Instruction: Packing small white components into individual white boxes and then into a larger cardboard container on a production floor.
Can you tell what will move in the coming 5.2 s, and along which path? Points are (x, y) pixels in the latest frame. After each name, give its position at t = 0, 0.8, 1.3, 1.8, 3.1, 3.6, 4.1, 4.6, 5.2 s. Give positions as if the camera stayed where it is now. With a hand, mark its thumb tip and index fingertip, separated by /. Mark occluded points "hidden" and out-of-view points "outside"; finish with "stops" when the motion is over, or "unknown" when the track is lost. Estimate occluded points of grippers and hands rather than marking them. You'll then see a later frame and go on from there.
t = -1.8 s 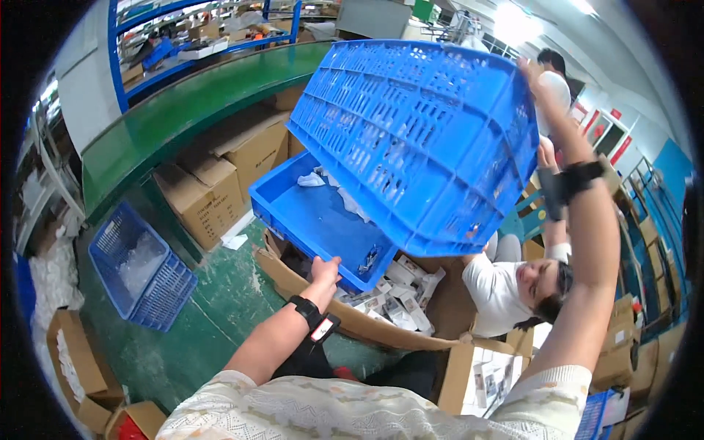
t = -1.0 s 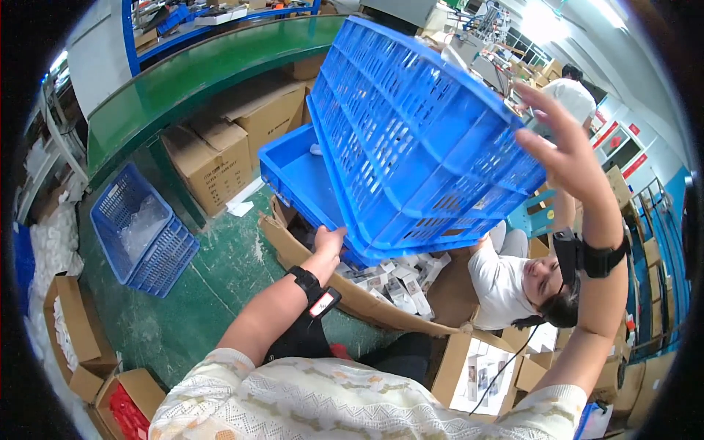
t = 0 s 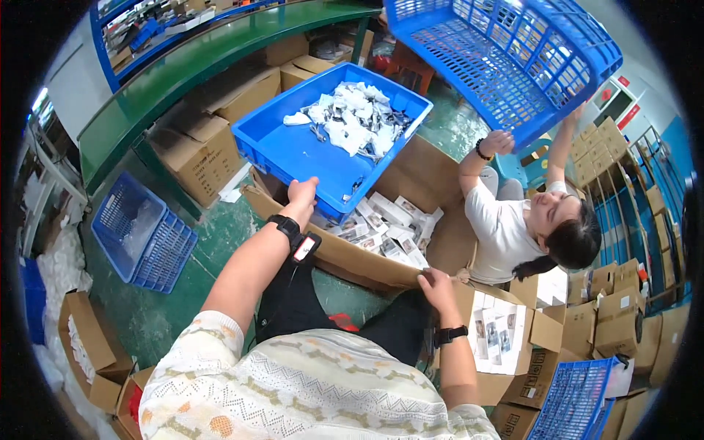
small white product box: hidden hidden (428, 218) (430, 233) (319, 267) (281, 263) (265, 262) (262, 257) (271, 258)
left hand: (316, 179)/(309, 180) (270, 169)/(265, 173) (229, 239)/(224, 236) (229, 270)/(226, 266) (311, 293)/(317, 256) (283, 281)/(262, 253) (265, 271)/(243, 246) (261, 268)/(235, 239) (270, 279)/(246, 246)
right hand: (420, 278)/(426, 270) (417, 287)/(423, 270) (445, 206)/(444, 200) (425, 234)/(428, 231) (339, 279)/(333, 271) (352, 147)/(352, 142) (360, 163)/(370, 161) (331, 140)/(338, 142) (328, 141)/(333, 139)

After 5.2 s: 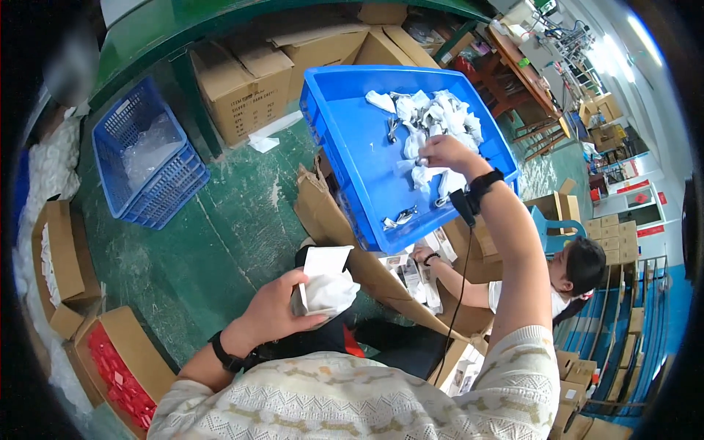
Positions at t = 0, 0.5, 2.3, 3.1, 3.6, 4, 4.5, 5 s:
small white product box: (322, 290) (324, 297) (349, 309) (353, 316) (346, 306) (343, 308) (333, 300) (344, 300)
coiled cable bundle: (409, 167) (411, 182) (359, 337) (351, 323) (350, 319) (350, 325) hidden hidden
left hand: (321, 323)/(303, 278) (323, 329)/(308, 289) (348, 343)/(345, 314) (352, 346)/(354, 322) (345, 338)/(342, 309) (345, 341)/(345, 310) (337, 335)/(324, 293) (342, 338)/(340, 302)
right hand: (420, 159)/(426, 160) (402, 182)/(405, 180) (356, 329)/(361, 326) (356, 338)/(359, 326) (357, 331)/(359, 310) (357, 334)/(352, 322) (386, 334)/(385, 323) (368, 295)/(379, 273)

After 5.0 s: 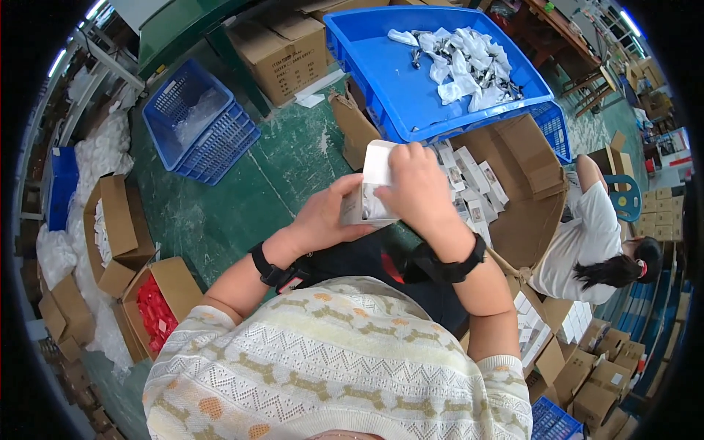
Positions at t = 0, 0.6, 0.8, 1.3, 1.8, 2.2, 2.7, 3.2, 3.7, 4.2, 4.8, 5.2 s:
small white product box: (372, 198) (366, 201) (363, 200) (357, 201) (341, 195) (454, 258) (498, 339) (512, 327) stops
small white product box: hidden hidden hidden hidden hidden hidden hidden hidden (488, 216) (460, 227) (485, 216) (501, 200)
left hand: (366, 231)/(360, 183) (359, 225)/(360, 197) (358, 218)/(355, 189) (358, 218)/(345, 181) (355, 213)/(358, 193) (437, 240)/(463, 210) (435, 223)/(464, 197) (381, 209)/(395, 177) (337, 209)/(342, 183) (315, 203)/(317, 184) (346, 197)/(352, 176) (420, 226)/(444, 180)
right hand: (391, 181)/(398, 156) (375, 196)/(374, 170) (379, 203)/(376, 183) (371, 206)/(368, 192) (362, 214)/(367, 188) (492, 283)/(506, 260) (501, 363)/(495, 360) (567, 320)/(575, 315) (490, 204)/(494, 199) (459, 232)/(462, 231) (497, 204)/(496, 205) (540, 203)/(542, 198)

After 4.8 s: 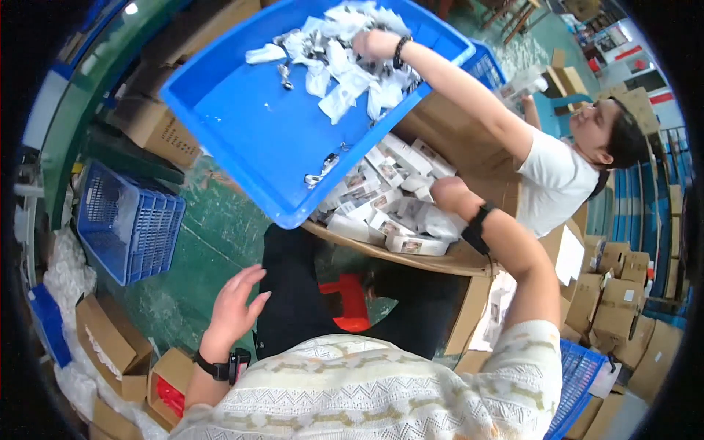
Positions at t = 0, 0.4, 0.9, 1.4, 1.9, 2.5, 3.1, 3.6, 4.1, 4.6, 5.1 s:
small white product box: (431, 218) (419, 281) (295, 342) (286, 312) (260, 286) (254, 276) (253, 276) (265, 265) (277, 285) (288, 282) (282, 294)
cable and small white bagged component: hidden hidden hidden hidden (326, 167) (346, 175) (345, 104) (253, 94) (280, 318) (286, 309) (283, 314)
left hand: (262, 295)/(257, 272) (329, 340)/(327, 307) (308, 348)/(272, 291) (294, 340)/(276, 311) (267, 326)/(238, 290) (256, 313)/(225, 272) (255, 313)/(226, 271) (270, 308)/(237, 271) (293, 315)/(252, 292) (303, 320)/(268, 295) (299, 322)/(264, 306)
right hand: (440, 200)/(441, 200) (475, 268)/(479, 260) (303, 352)/(289, 346) (316, 351)/(305, 344) (333, 148)/(329, 136) (361, 174)/(363, 170) (354, 107)/(351, 98) (268, 121)/(273, 100) (278, 313)/(270, 301) (293, 320)/(294, 301) (296, 317)/(294, 303)

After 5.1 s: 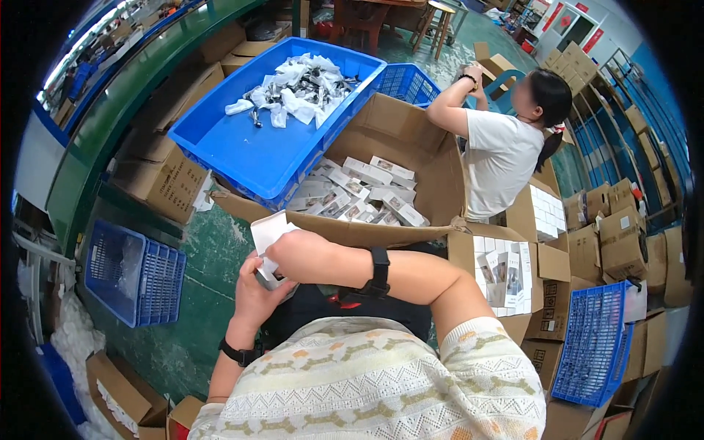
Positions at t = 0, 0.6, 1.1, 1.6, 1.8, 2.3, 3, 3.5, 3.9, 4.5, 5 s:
small white product box: (273, 255) (274, 253) (268, 258) (262, 260) (262, 262) (262, 262) (260, 263) (259, 270) (265, 269) (306, 262) (480, 254)
left hand: (291, 286)/(258, 262) (288, 282)/(262, 255) (283, 286)/(245, 257) (284, 281)/(249, 252) (277, 283)/(243, 256) (275, 279)/(259, 256) (270, 274)/(240, 252) (256, 275)/(245, 262) (274, 287)/(245, 251) (294, 293)/(276, 247) (320, 269)/(325, 228)
right hand: (286, 274)/(283, 263) (283, 271)/(278, 269) (296, 247)/(288, 234) (281, 284)/(267, 273) (280, 255)/(270, 235) (269, 246)/(255, 224) (272, 255)/(263, 252) (269, 268)/(257, 259) (277, 267)/(259, 243) (328, 275)/(321, 240) (500, 275)/(493, 267)

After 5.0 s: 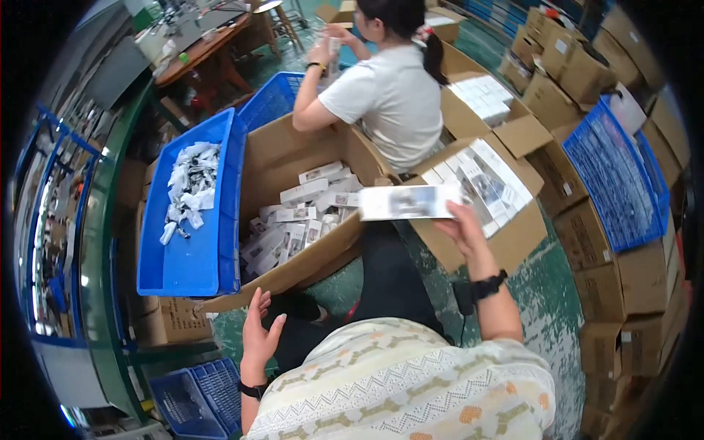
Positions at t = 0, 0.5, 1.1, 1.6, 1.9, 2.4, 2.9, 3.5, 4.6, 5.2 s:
small white product box: (410, 202) (457, 202) (464, 205) (468, 203) (468, 203) hidden hidden hidden hidden hidden
small white product box: hidden hidden hidden hidden hidden hidden hidden hidden (324, 243) (302, 241)
right hand: (448, 204)/(442, 199) (462, 224)/(459, 228) (483, 216)/(478, 219) (507, 189)/(510, 191) (436, 121)/(434, 108) (324, 186)/(327, 179) (380, 213)/(384, 209) (345, 195)/(346, 193) (336, 238)/(331, 238) (267, 219)/(285, 230)

